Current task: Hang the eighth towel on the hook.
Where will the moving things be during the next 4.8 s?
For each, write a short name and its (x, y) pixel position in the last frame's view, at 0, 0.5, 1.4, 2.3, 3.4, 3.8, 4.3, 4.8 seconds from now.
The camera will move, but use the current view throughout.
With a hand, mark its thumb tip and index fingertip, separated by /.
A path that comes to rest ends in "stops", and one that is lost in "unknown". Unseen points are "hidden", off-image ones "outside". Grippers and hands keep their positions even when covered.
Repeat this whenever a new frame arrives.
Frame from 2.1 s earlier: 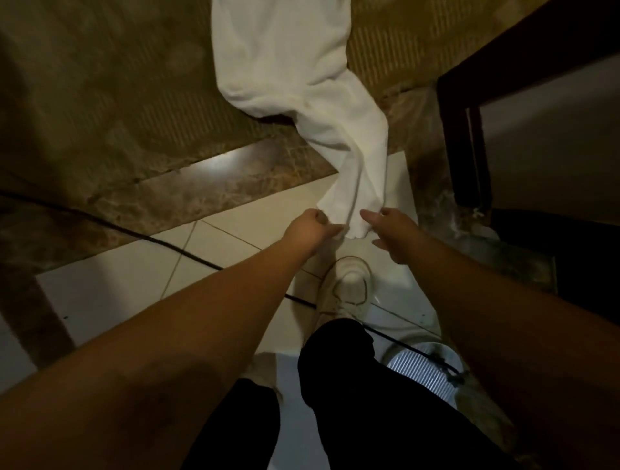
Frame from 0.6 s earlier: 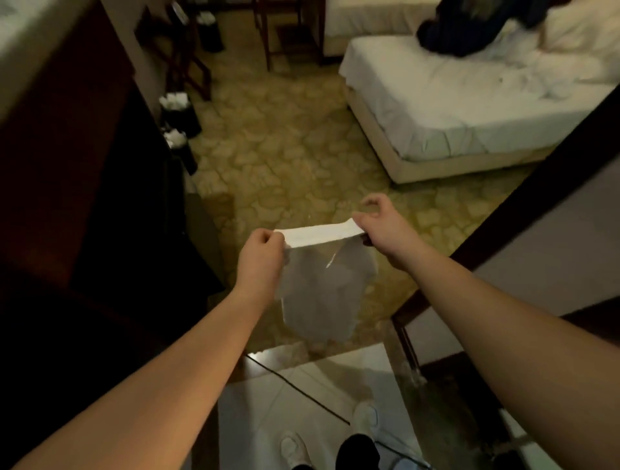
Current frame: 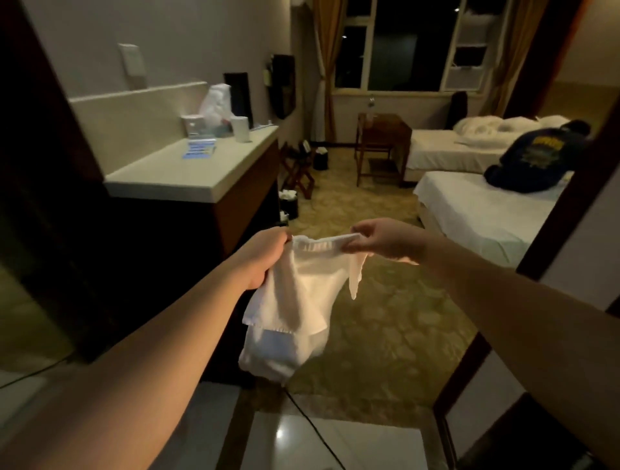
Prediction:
white towel with red flower emblem: (295, 320) outside hidden hidden hidden hidden hidden hidden
left hand: (290, 235)/(298, 249) outside unknown
right hand: (339, 249)/(341, 245) (140, 400)/(151, 420) unknown

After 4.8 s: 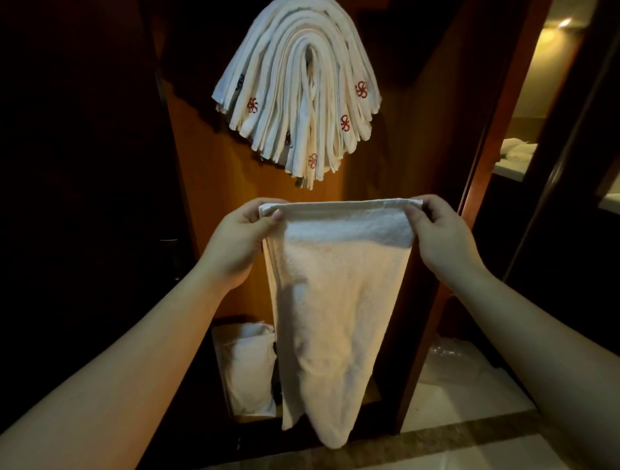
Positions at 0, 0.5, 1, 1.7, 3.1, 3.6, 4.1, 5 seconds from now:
white towel with red flower emblem: (331, 329) (348, 352) (332, 334) (338, 389) hidden (339, 371) (356, 341) (314, 326)
left hand: (281, 210)/(292, 208) (283, 195)/(295, 193) (302, 211)/(308, 211) (300, 291)/(314, 291) unknown
right hand: (408, 201)/(401, 207) (400, 214)/(387, 211) (402, 197)/(378, 201) (365, 289)/(352, 292) unknown

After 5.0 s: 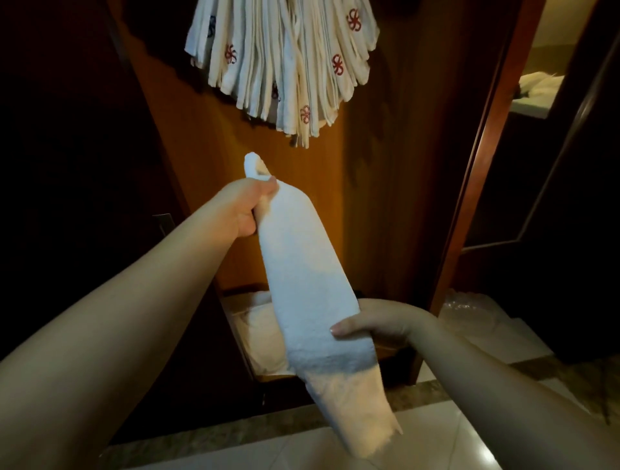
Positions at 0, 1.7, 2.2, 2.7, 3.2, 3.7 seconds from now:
white towel with red flower emblem: (310, 291) (295, 90) (278, 65) (235, 11) outside outside
left hand: (283, 186)/(271, 194) (307, 169)/(332, 163) (205, 115)/(257, 132) (170, 26)/(173, 27) outside outside
right hand: (326, 330)/(312, 317) (295, 62)/(300, 80) (304, 24)/(303, 38) outside/(316, 13) outside outside

